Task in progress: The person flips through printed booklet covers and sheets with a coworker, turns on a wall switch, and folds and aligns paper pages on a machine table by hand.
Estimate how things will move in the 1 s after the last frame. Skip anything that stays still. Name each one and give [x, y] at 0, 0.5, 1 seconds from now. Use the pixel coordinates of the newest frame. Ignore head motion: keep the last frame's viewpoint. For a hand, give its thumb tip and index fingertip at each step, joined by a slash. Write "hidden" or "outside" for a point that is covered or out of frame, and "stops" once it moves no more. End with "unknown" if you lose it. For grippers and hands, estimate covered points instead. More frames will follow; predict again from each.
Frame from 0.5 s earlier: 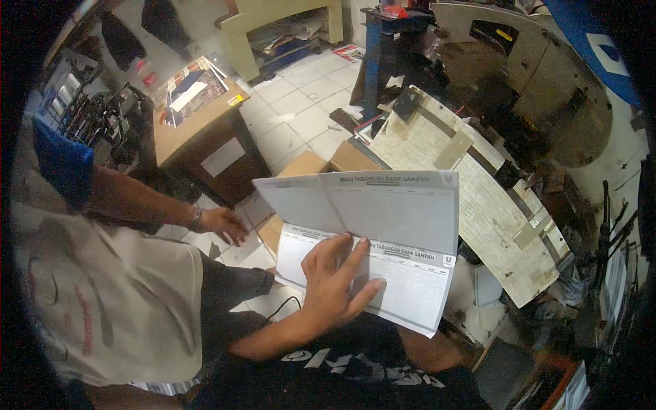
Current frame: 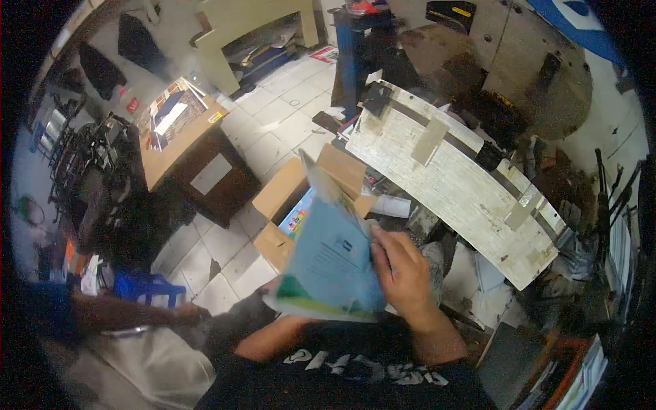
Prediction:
blue-covered printed booklet: [328, 256] [349, 252] [368, 258]
left hand: [353, 269]/[350, 242] [358, 259]/[368, 246] [367, 265]/[378, 256]
right hand: [376, 251]/[378, 228] [394, 249]/[394, 239] [397, 260]/[401, 242]

